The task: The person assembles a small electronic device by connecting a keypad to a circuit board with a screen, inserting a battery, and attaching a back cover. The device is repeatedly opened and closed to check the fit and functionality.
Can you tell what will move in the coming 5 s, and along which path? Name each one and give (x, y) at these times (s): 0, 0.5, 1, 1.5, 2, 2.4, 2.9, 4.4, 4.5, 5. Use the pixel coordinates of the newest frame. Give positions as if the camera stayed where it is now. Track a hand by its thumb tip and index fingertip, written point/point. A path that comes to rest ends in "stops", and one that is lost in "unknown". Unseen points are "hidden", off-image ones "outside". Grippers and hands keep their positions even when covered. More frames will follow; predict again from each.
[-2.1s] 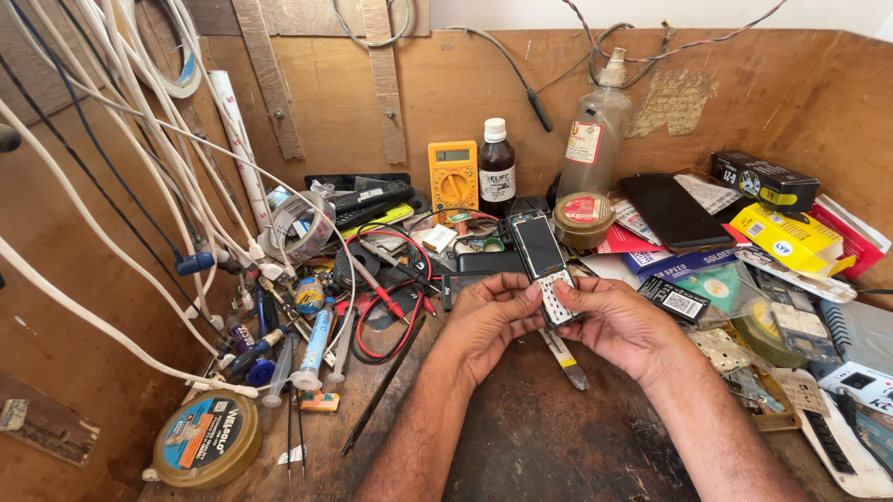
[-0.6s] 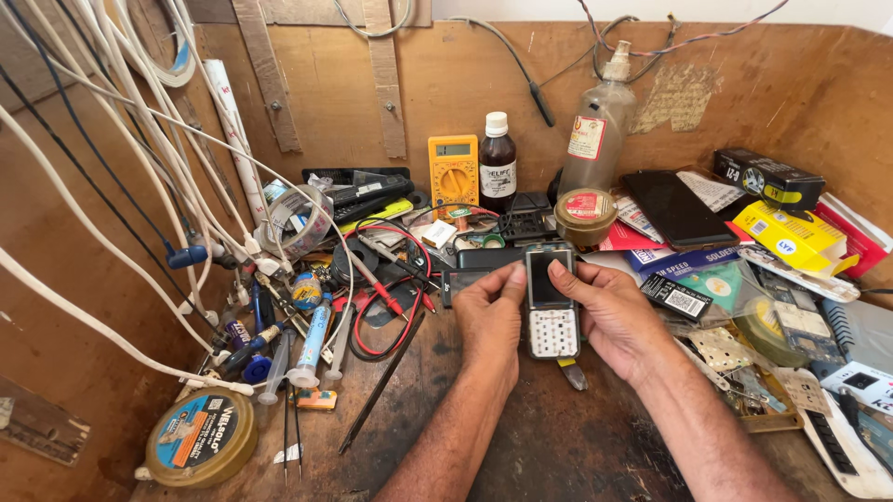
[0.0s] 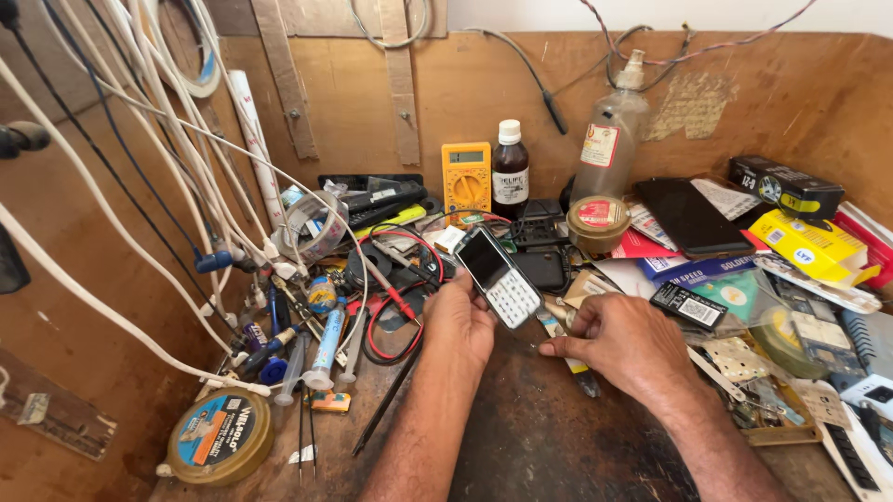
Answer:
phone circuit board with screen and white keypad: (497, 278) (491, 273) (511, 278) (513, 281) (512, 283) (509, 285) (529, 291) (510, 287) (514, 288) (503, 280)
black phone inner housing frame: hidden hidden hidden hidden hidden hidden hidden (528, 292) (530, 289) (568, 280)
flat metal blade tool with yellow band: (569, 351) (564, 329) (581, 290) (579, 296) (571, 299) (571, 294) (579, 286) hidden hidden hidden
left hand: (461, 266)/(469, 263) (474, 261)/(471, 254) (487, 271)/(489, 256) (487, 270)/(493, 255) (485, 269)/(491, 252) (483, 271)/(490, 252) (502, 278)/(507, 259) (516, 277)/(516, 252) (518, 280)/(523, 252) (509, 265)/(511, 250)
right hand: (545, 356)/(591, 347) (564, 340)/(582, 340) (563, 287)/(568, 269) (557, 296)/(559, 276) (553, 299)/(553, 280) (553, 296)/(556, 279) (558, 280)/(563, 259) (558, 280)/(570, 264) (538, 294)/(539, 277) (594, 279)/(589, 285)

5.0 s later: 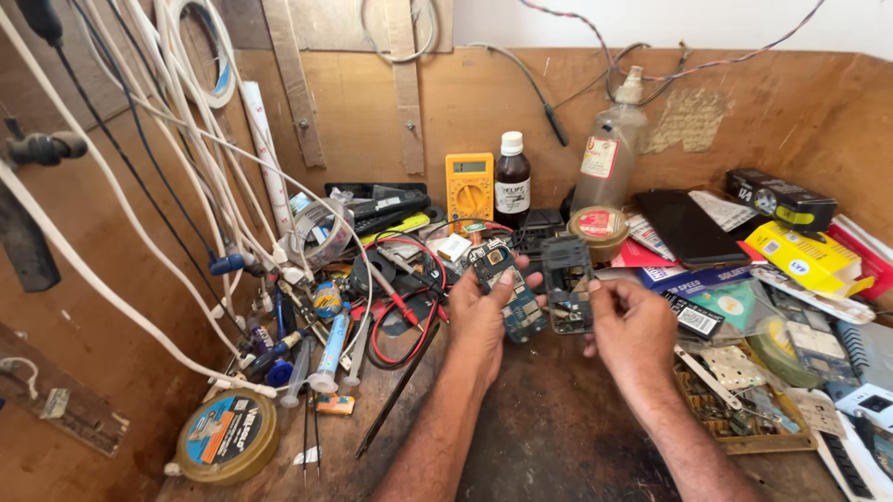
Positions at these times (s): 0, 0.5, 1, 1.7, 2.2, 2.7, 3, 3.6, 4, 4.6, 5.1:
phone circuit board with screen and white keypad: (505, 286) (553, 277) (550, 284) (552, 282) (553, 282) (552, 283) (532, 287) (567, 265) (594, 258) (591, 258) (551, 271)
black phone inner housing frame: (568, 284) (586, 330) (586, 330) (586, 330) (586, 330) (586, 330) (586, 330) (586, 330) (566, 322) (553, 323) (522, 297)
left hand: (511, 271)/(513, 257) (560, 297)/(569, 271) (563, 300)/(574, 281) (561, 301)/(572, 276) (562, 300)/(570, 275) (562, 299)/(572, 277) (532, 275)/(538, 259) (502, 266)/(497, 250) (524, 310)/(474, 288) (522, 311)/(490, 293) (500, 280)/(508, 278)
right hand: (594, 287)/(589, 293) (585, 274)/(581, 246) (575, 280)/(575, 263) (576, 278)/(579, 260) (575, 278)/(577, 258) (576, 276)/(578, 259) (604, 261)/(609, 233) (594, 267)/(561, 267) (627, 251)/(589, 242) (617, 255)/(591, 248) (565, 288)/(569, 266)

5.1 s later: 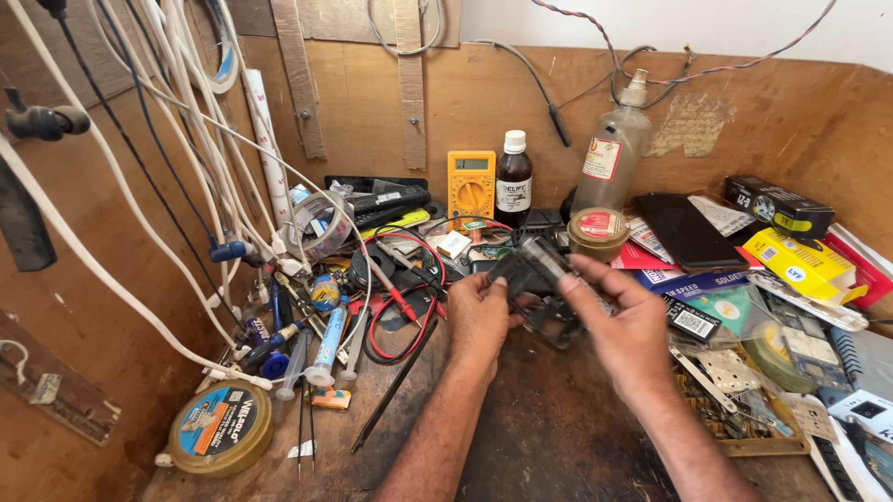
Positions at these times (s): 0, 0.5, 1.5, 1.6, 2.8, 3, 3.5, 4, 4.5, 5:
phone circuit board with screen and white keypad: (555, 272) (537, 299) (536, 300) (536, 299) (531, 300) (520, 288) (557, 316) (582, 298) (580, 303) (577, 315)
black phone inner housing frame: (533, 296) (529, 310) (527, 313) (528, 312) (536, 310) (525, 301) (560, 321) (594, 301) (589, 304) (584, 316)
left hand: (503, 279)/(510, 277) (501, 290)/(505, 268) (502, 293)/(505, 269) (503, 294)/(507, 269) (503, 278)/(510, 268) (518, 281)/(510, 267) (542, 288)/(541, 272) (581, 324)/(572, 301) (581, 334)/(580, 317) (590, 330)/(570, 287)
right hand: (570, 289)/(574, 267) (533, 315)/(546, 282) (532, 320)/(545, 284) (532, 318)/(544, 284) (530, 319)/(530, 290) (530, 315)/(529, 291) (554, 293)/(551, 288) (595, 273)/(590, 272) (591, 273)/(586, 271) (583, 277)/(576, 277)

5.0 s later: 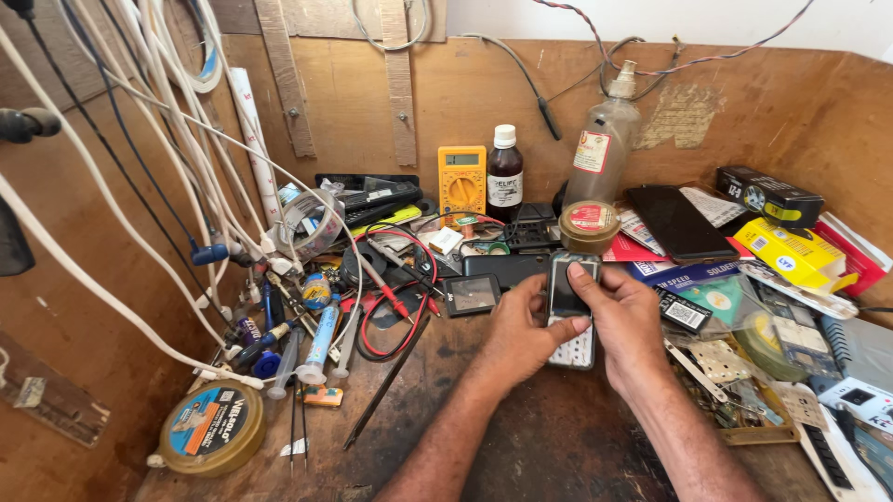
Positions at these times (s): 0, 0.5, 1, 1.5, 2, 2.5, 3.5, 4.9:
phone circuit board with screen and white keypad: (572, 310) (477, 272) (429, 272) (442, 265) (446, 263) (494, 285) (510, 315) (507, 313)
black phone inner housing frame: (572, 310) (477, 273) (430, 274) (442, 266) (446, 264) (494, 287) hidden hidden
black phone screen cover with window: (472, 294) (472, 294) (472, 294) (483, 299) (500, 283) (538, 263) (523, 274) (512, 271)
left hand: (585, 325)/(565, 282) (483, 269)/(471, 246) (432, 251)/(422, 244) (438, 244)/(434, 236) (450, 248)/(438, 234) (487, 251)/(501, 252) (493, 254)/(524, 272) (512, 269)/(512, 245)
right hand: (577, 272)/(570, 271) (559, 284)/(553, 292) (520, 302)/(522, 286) (472, 324)/(483, 282) (489, 310)/(497, 276) (543, 256)/(541, 229) (528, 269)/(536, 246) (520, 268)/(521, 240)

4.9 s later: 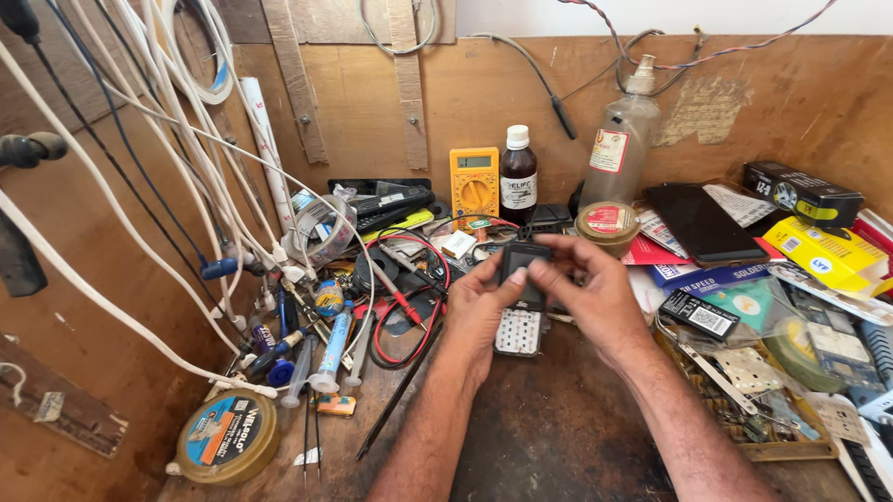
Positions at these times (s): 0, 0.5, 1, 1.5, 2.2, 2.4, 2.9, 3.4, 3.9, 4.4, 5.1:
phone circuit board with screen and white keypad: (520, 318) (537, 286) (528, 290) (531, 295) (527, 291) (522, 289) (505, 273) (486, 277) (520, 277) (472, 266) (457, 267)
black phone inner housing frame: hidden hidden hidden hidden hidden hidden (499, 260) (482, 275) (520, 275) (469, 264) (454, 266)
black phone screen cover with window: (525, 275) (545, 257) (537, 263) (527, 262) (506, 252) (499, 251) hidden hidden hidden hidden hidden
black phone back cover: (508, 265) (508, 265) (508, 265) (508, 265) (508, 265) (508, 265) (508, 265) (530, 274) (527, 274) (525, 273) (515, 274)
left hand: (525, 273)/(526, 248) (539, 272)/(540, 232) (528, 262)/(526, 238) (514, 260)/(510, 236) (511, 267)/(508, 251) (503, 265)/(499, 248) (506, 254)/(516, 253) (472, 262)/(482, 259) (511, 270)/(511, 264) (450, 251)/(465, 249) (427, 256)/(449, 245)
right hand: (534, 271)/(535, 242) (553, 262)/(557, 236) (543, 268)/(544, 241) (541, 268)/(547, 249) (528, 278)/(530, 263) (530, 275)/(530, 260) (514, 297)/(512, 280) (540, 294)/(544, 250) (535, 278)/(535, 270) (540, 292)/(545, 246) (546, 296)/(545, 256)

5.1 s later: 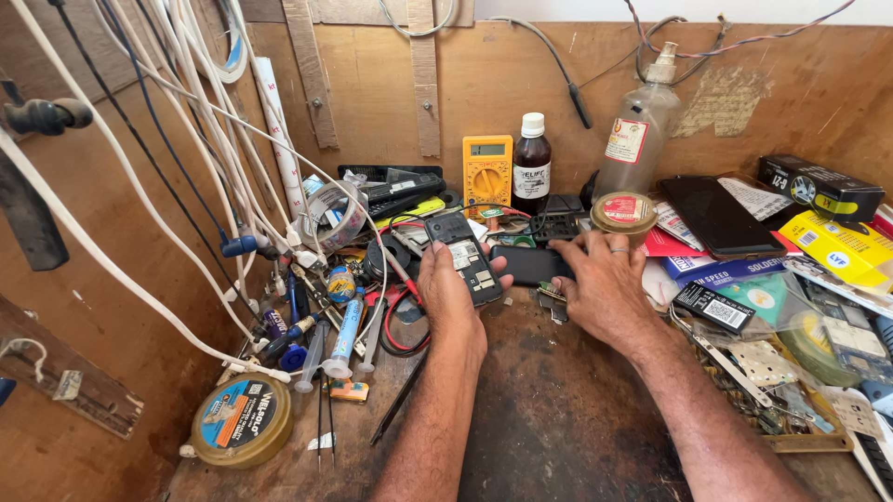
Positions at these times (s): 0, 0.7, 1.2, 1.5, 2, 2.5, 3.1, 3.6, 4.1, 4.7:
phone circuit board with screen and white keypad: (466, 258) (527, 270) (527, 291) (518, 275) (521, 262) hidden hidden hidden hidden hidden
black phone inner housing frame: (463, 257) (527, 274) (528, 291) (519, 278) (524, 264) (531, 271) (513, 268) (505, 261) stops
black phone back cover: (533, 265) (577, 279) (558, 294) (548, 282) (555, 270) (541, 271) (529, 270) (522, 263) stops
left hand: (436, 246)/(458, 236) (500, 248)/(536, 253) (523, 263)/(548, 265) (500, 256)/(530, 251) (506, 262)/(517, 236) (515, 263)/(539, 249) (507, 258)/(510, 229) (501, 261)/(499, 231) stops
right hand: (554, 289)/(554, 249) (586, 240)/(582, 213) (538, 272)/(556, 236) (520, 345)/(532, 243) (544, 316)/(544, 229) (534, 267)/(551, 225) (531, 265)/(538, 232) (517, 281)/(533, 242) (523, 282)/(532, 248) (516, 285)/(527, 244)

